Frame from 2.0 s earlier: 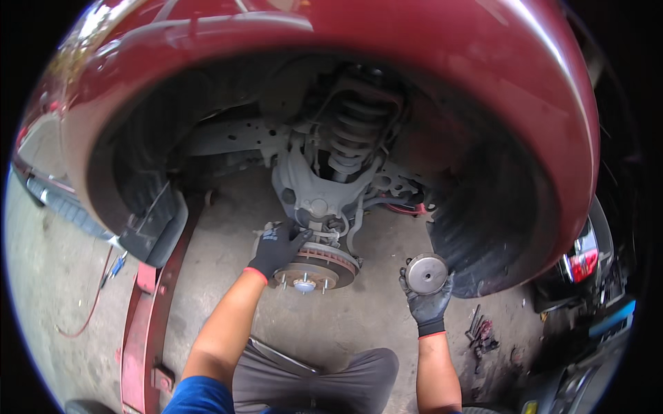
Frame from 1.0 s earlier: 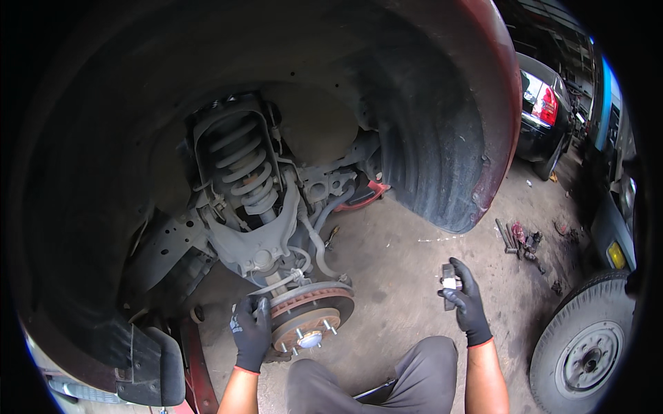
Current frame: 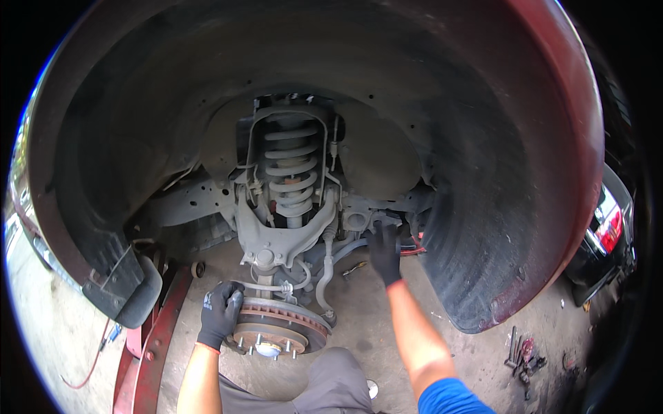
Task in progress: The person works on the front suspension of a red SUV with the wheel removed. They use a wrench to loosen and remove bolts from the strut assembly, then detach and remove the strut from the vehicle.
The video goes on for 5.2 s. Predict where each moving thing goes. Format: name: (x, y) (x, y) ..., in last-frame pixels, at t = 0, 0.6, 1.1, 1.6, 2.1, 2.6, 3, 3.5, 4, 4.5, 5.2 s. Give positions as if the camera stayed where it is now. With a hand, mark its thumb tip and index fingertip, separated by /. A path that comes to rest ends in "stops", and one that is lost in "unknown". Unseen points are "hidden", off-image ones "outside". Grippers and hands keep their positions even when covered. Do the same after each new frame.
dusty rubber splash flap: (378, 153) (363, 171) (365, 174) (360, 166) (369, 168) (380, 155) stops
left hand: (238, 294)/(239, 292) (244, 291)/(240, 290) (242, 290)/(239, 289) (244, 290)/(239, 289) (252, 290)/(245, 287) (261, 297)/(254, 290) (264, 302)/(258, 292) (250, 300)/(247, 287) (234, 291)/(235, 282) (236, 291)/(235, 280) (242, 292)/(239, 282)
right hand: (369, 241)/(376, 229) (358, 131)/(356, 129) (369, 162)/(372, 156) (364, 148)/(367, 122) (379, 152)/(378, 139) (366, 183)/(371, 151) (392, 292)/(407, 262) (405, 389)/(417, 387) (367, 411)/(391, 408) (367, 389)/(377, 380) (346, 151)/(353, 151)

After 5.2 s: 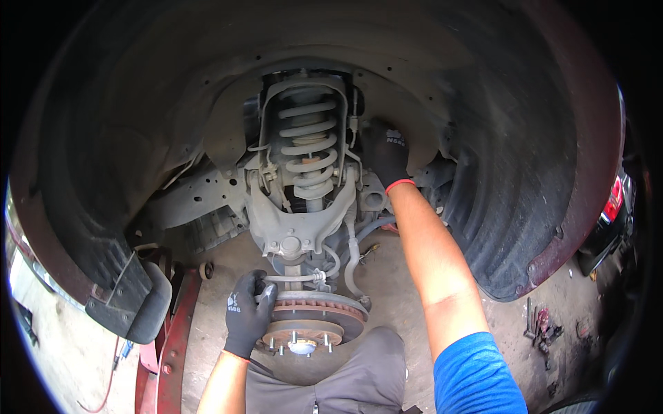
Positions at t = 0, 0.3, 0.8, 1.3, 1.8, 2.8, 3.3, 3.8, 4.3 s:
long black-handled flat screwdriver: hidden hidden (117, 356) (117, 356) (117, 356) (126, 366) (137, 395) (225, 334) (421, 254)
left hand: (268, 287)/(263, 277) (279, 286)/(265, 273) (234, 353)/(211, 343) (153, 412)/(142, 413) outside (133, 376)/(131, 377) (154, 407)/(156, 404) (232, 394)/(221, 368) (301, 299)/(291, 285)
right hand: (364, 127)/(369, 127) (369, 135)/(375, 126) (365, 231)/(359, 212) (241, 290)/(247, 273) (105, 317)/(101, 291) (110, 322)/(102, 294) (101, 324)/(101, 303) (225, 366)/(224, 358) (416, 277)/(407, 279)

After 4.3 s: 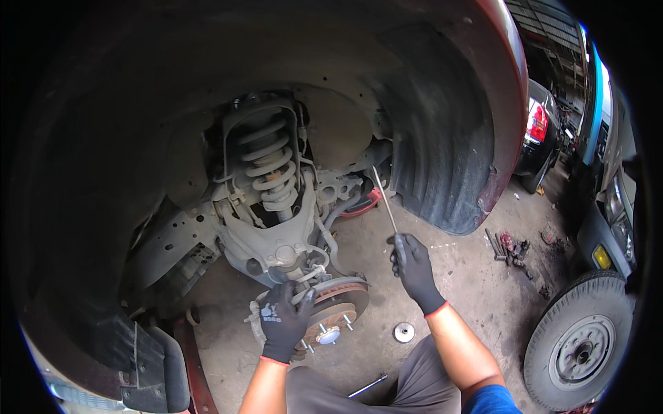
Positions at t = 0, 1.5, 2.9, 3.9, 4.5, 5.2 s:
long black-handled flat screwdriver: (393, 221) (333, 165) (343, 162) (348, 161) (349, 158) (359, 156)
left hand: (312, 295)/(297, 288) (295, 298)/(280, 292) (296, 295)/(281, 291) stops
right hand: (396, 240)/(388, 245) (324, 179)/(320, 193) (325, 174)/(324, 189) (328, 173)/(326, 185) (328, 167)/(332, 180) (322, 160)/(328, 153)

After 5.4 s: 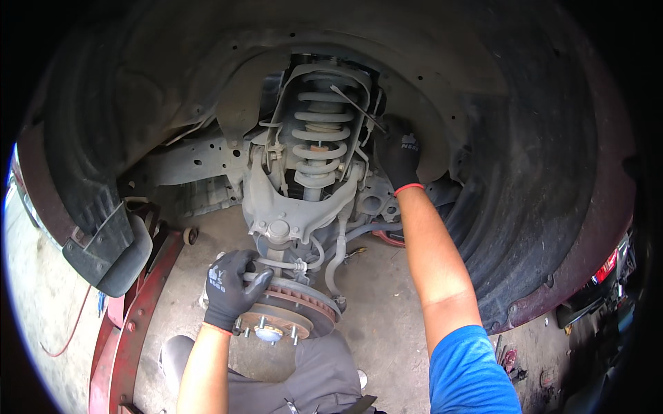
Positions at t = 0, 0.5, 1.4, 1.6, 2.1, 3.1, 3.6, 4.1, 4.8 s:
long black-handled flat screwdriver: (369, 116) (387, 181) (361, 345) (404, 334) (404, 334) (404, 334) (404, 334) (375, 311) (370, 270)
dusty rubber splash flap: (425, 132) (425, 132) (425, 132) (425, 132) (401, 158) (431, 142) hidden hidden (409, 148)
left hand: (269, 274)/(255, 259) (269, 275)/(255, 261) (253, 264)/(249, 261) (262, 269)/(252, 259) (264, 266)/(253, 256) (260, 265)/(249, 255) (241, 263)/(236, 249) (209, 253)/(206, 258) (265, 261)/(257, 259)
right hand: (376, 132)/(383, 122) (394, 182)/(402, 174) (349, 355)/(357, 353) (374, 260)/(383, 252) (390, 120)/(387, 114) (389, 130)/(396, 115) (379, 294)/(385, 291) (394, 337)/(397, 334) (399, 271)/(398, 275)

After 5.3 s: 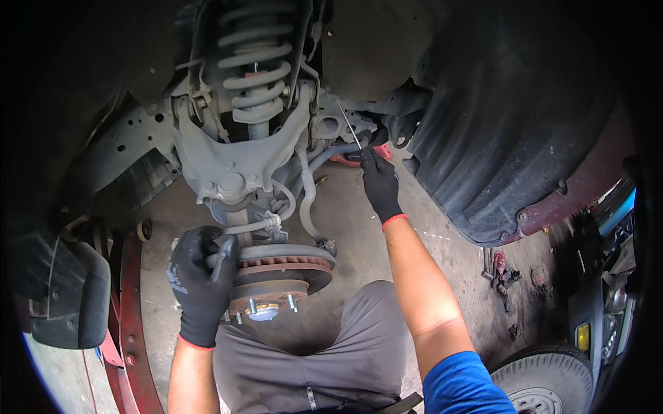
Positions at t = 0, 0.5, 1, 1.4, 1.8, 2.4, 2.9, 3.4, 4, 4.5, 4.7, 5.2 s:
long black-handled flat screwdriver: (357, 143) (350, 105) (350, 97) (349, 103) (346, 113) (343, 133) (339, 89) (339, 79) (346, 79) (354, 90) (357, 170) (325, 253)
left hand: (228, 243)/(218, 238) (217, 254)/(205, 243) (211, 264)/(196, 253) (206, 261)/(196, 252) (205, 256)/(198, 247) (217, 245)/(206, 236) (228, 242)/(212, 234) (230, 239)/(212, 235) (227, 239)/(211, 233) (227, 240)/(212, 233) (208, 245)/(202, 236) (128, 283)/(117, 258)
right hand: (363, 156)/(364, 168) (350, 145)/(345, 148) (345, 143)/(342, 152) (348, 140)/(343, 146) (347, 139)/(339, 153) (338, 143)/(332, 152) (328, 89)/(337, 96) (323, 80)/(337, 83) (329, 95)/(331, 97) (333, 97)/(336, 99) (341, 179)/(341, 181) (321, 266)/(325, 267)

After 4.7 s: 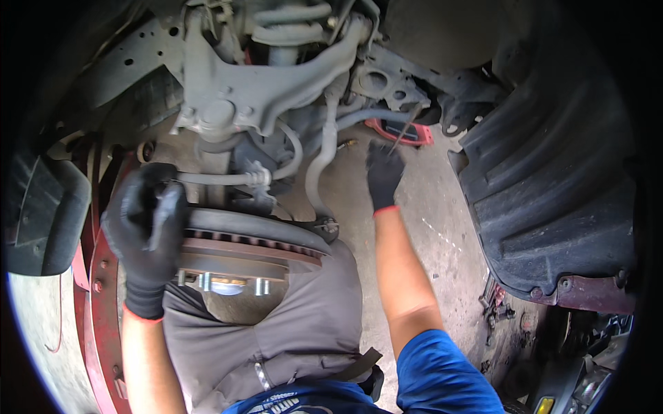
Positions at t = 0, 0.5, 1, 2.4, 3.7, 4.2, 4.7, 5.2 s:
long black-handled flat screwdriver: (397, 143) (329, 222) (360, 270) (360, 270) (360, 270) (360, 270) (360, 270) hidden
dusty rubber splash flap: (437, 29) (437, 29) (437, 29) (484, 38) (485, 25) (473, 34) (462, 31) (458, 27)
left hand: (169, 192)/(167, 177) (83, 219)/(79, 188) (157, 190)/(158, 176) (198, 179)/(187, 178) (197, 186)/(184, 179) stops
right hand: (371, 148)/(371, 150) (321, 234)/(325, 236) (372, 213)/(383, 208) (481, 59)/(486, 60) (456, 26)/(504, 29) (461, 30)/(474, 16) (442, 56)/(469, 43) (433, 45)/(433, 39)

